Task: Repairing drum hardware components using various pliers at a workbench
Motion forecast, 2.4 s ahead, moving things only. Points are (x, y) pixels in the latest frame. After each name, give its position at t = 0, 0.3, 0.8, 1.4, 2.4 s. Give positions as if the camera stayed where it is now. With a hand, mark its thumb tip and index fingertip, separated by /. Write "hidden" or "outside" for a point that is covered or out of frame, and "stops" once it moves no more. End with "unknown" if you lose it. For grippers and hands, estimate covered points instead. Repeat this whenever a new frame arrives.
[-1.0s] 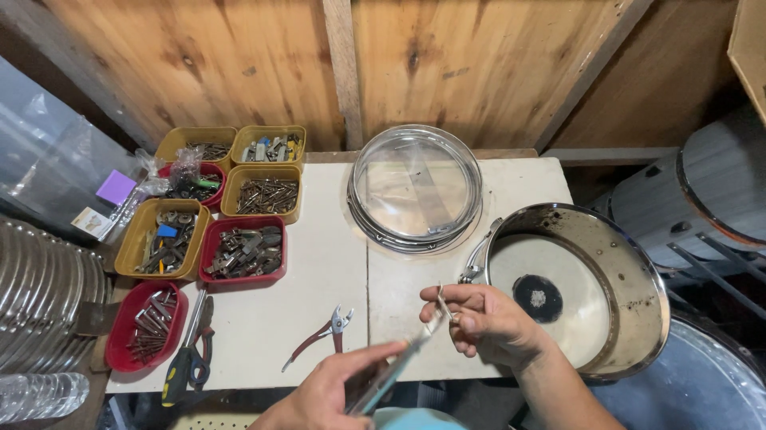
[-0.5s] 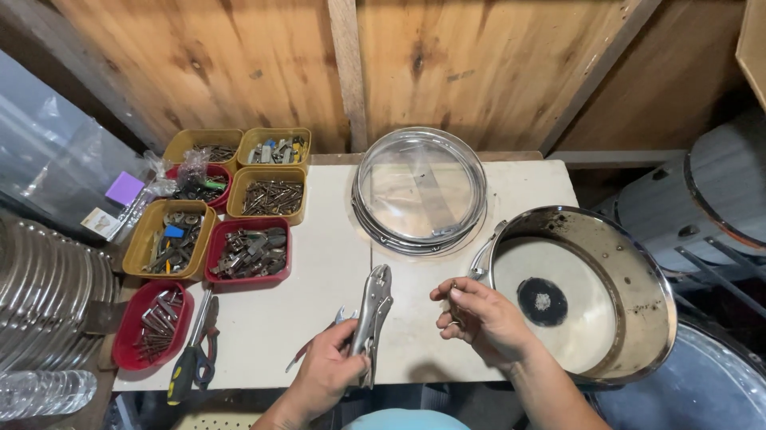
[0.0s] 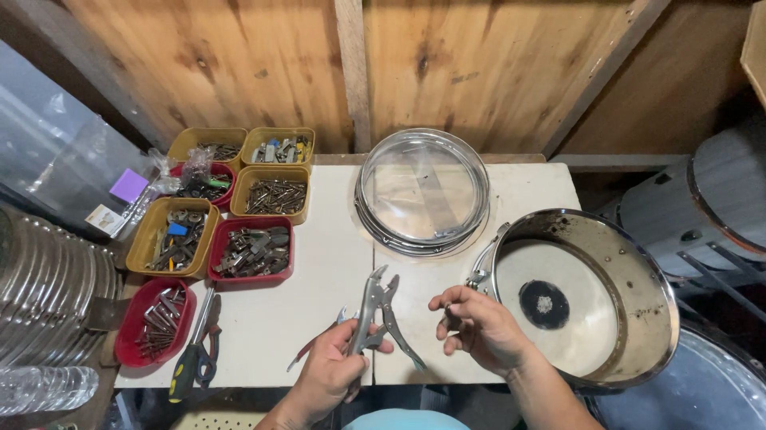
silver locking pliers: (375, 315) (392, 320) (427, 298) (427, 301) (372, 328)
small metal drum hardware part: (449, 320) hidden hidden hidden (458, 300)
left hand: (363, 361)/(378, 334) (383, 358)/(396, 343) (385, 354)/(378, 331) (377, 341)/(371, 333) (373, 356)/(398, 331)
right hand: (449, 309)/(441, 305) (412, 335)/(406, 325) (441, 296)/(450, 319) (444, 298)/(443, 316) (456, 308)/(443, 289)

